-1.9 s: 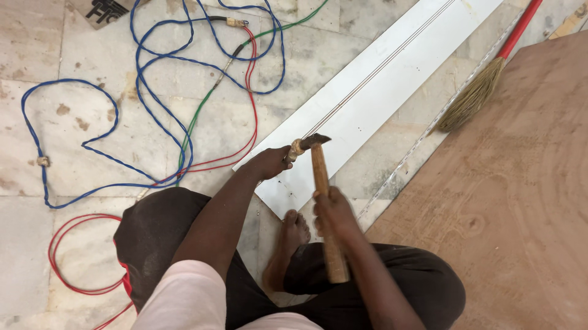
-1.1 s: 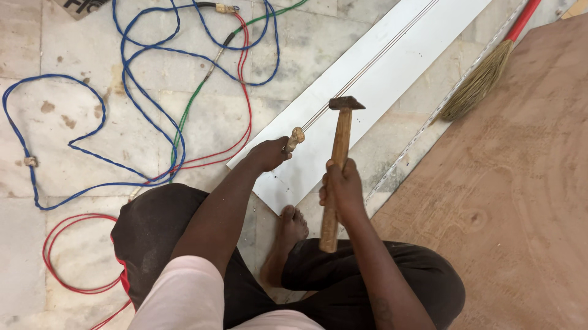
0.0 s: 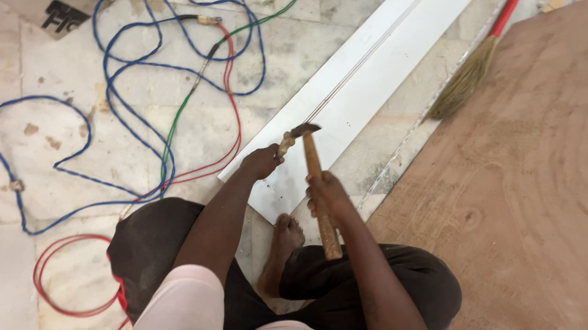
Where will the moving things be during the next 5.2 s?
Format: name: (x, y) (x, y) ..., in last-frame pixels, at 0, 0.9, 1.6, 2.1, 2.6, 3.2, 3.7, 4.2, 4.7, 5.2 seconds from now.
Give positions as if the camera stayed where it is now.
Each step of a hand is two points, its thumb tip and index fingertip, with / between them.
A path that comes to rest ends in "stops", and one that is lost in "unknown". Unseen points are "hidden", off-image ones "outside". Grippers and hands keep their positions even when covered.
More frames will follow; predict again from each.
wooden-handled hammer: (317, 180) (301, 189) (324, 157) (320, 168) (307, 189) (291, 208) (329, 171) (313, 184) (330, 159) (306, 187)
wooden-handled chisel: (281, 150) (274, 163) (276, 157) (272, 157) (262, 156) (268, 162) (277, 155) (278, 153) (278, 151) (270, 160)
left hand: (283, 159)/(276, 156) (275, 175)/(271, 169) (272, 170)/(276, 162) (270, 168)/(275, 163) (267, 166)/(267, 161) (272, 172)/(268, 164) (280, 167)/(277, 158) (281, 164)/(281, 155) (281, 161)/(277, 155) (271, 172)/(266, 167)
right hand: (307, 174)/(310, 179) (295, 184)/(299, 190) (314, 157)/(315, 164) (310, 170)/(310, 175) (298, 200)/(301, 202) (284, 211)/(290, 215) (315, 179)/(317, 183) (306, 182)/(307, 188) (314, 168)/(316, 176) (298, 182)/(301, 188)

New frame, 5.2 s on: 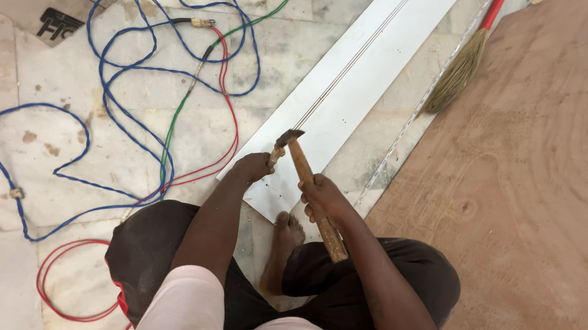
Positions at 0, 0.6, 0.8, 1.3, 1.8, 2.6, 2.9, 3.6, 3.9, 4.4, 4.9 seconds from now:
wooden-handled hammer: (310, 184) (328, 161) (327, 164) (347, 149) (312, 187) (325, 167) (312, 176) (306, 181) (288, 182) (294, 188) (301, 195)
wooden-handled chisel: (273, 159) (281, 155) (277, 151) (280, 148) (277, 150) (281, 153) (279, 152) (258, 161) (245, 162) (266, 177) (281, 181)
left hand: (274, 171)/(269, 166) (281, 166)/(280, 158) (279, 162)/(278, 153) (281, 159)/(279, 151) (280, 160)/(279, 153) (282, 163)/(278, 158) (282, 162)/(277, 156) (262, 171)/(258, 170) (253, 172)/(252, 165) (264, 170)/(262, 163) (283, 158)/(276, 154)
right hand: (302, 179)/(304, 185) (318, 161)/(319, 168) (319, 170)/(319, 175) (330, 160)/(331, 165) (312, 176)/(312, 182) (315, 169)/(316, 176) (306, 172)/(308, 179) (301, 174)/(300, 178) (281, 186)/(284, 184) unknown

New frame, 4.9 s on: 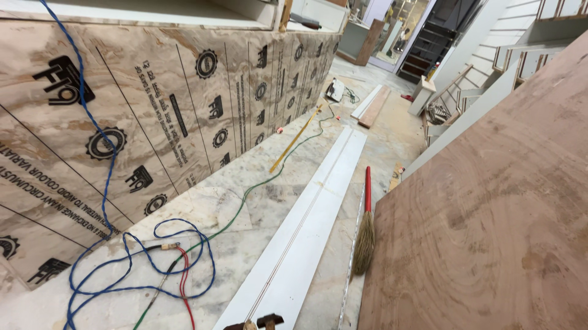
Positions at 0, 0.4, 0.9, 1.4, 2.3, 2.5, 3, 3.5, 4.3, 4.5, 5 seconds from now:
wooden-handled hammer: outside outside (280, 323) (278, 322) (286, 299) (286, 302) (283, 309) (287, 309) (284, 305) (284, 296) (302, 275)
wooden-handled chisel: (248, 327) (242, 307) (252, 292) (250, 294) (253, 294) (254, 296) (249, 285) stops
left hand: (247, 301)/(242, 298) (261, 314)/(257, 302) (256, 304)/(254, 289) (254, 305)/(253, 292) (251, 308)/(255, 295) (250, 310)/(255, 301) (251, 300)/(249, 290) (254, 303)/(256, 294) (254, 302)/(255, 293) (256, 297)/(258, 292) (253, 299)/(254, 288)

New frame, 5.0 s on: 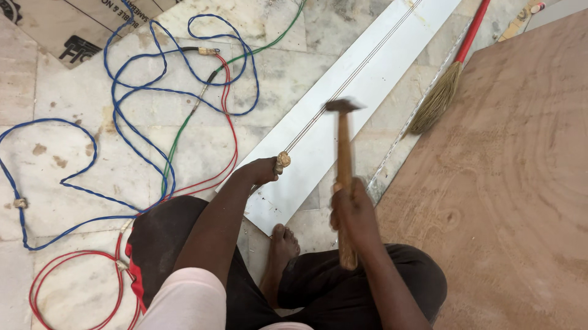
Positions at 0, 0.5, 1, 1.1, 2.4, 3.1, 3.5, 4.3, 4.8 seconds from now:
wooden-handled hammer: (345, 169) (340, 168) (315, 181) (337, 163) (317, 173) (325, 161) (333, 160) (326, 157) (324, 165)
right hand: (335, 189)/(335, 192) (325, 182)/(328, 187) (314, 184)/(314, 190) (320, 176)/(321, 183) (310, 178)/(310, 185) (315, 171)/(315, 178) (317, 173)/(317, 179) (316, 164)/(318, 171) (315, 174)/(315, 179)

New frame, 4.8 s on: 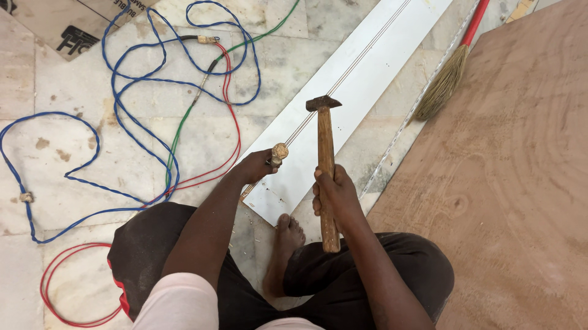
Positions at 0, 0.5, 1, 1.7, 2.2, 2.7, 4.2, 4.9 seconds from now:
wooden-handled hammer: (326, 160) (312, 178) (335, 157) (336, 156) (310, 177) (336, 148) (343, 144) (330, 147)
right hand: (317, 170)/(317, 175) (312, 190)/(313, 195) (318, 179)/(321, 185) (320, 174)/(322, 179) (310, 179)/(312, 186) (316, 168)/(319, 175) (331, 154)/(332, 159) (320, 160)/(322, 165)

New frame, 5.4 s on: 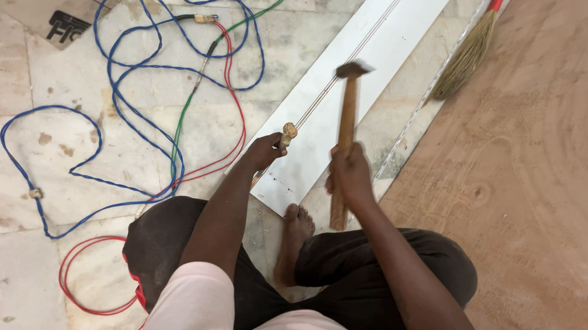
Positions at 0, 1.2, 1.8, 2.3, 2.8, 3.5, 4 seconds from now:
wooden-handled hammer: (346, 133) (353, 123) (342, 135) (351, 124) (349, 129) (338, 141) (357, 126)
right hand: (329, 157)/(331, 161) (339, 145)/(340, 149) (334, 151)/(336, 157) (339, 147)/(340, 150) (330, 156)/(332, 161) (331, 152)/(333, 157) (345, 143)/(346, 146)

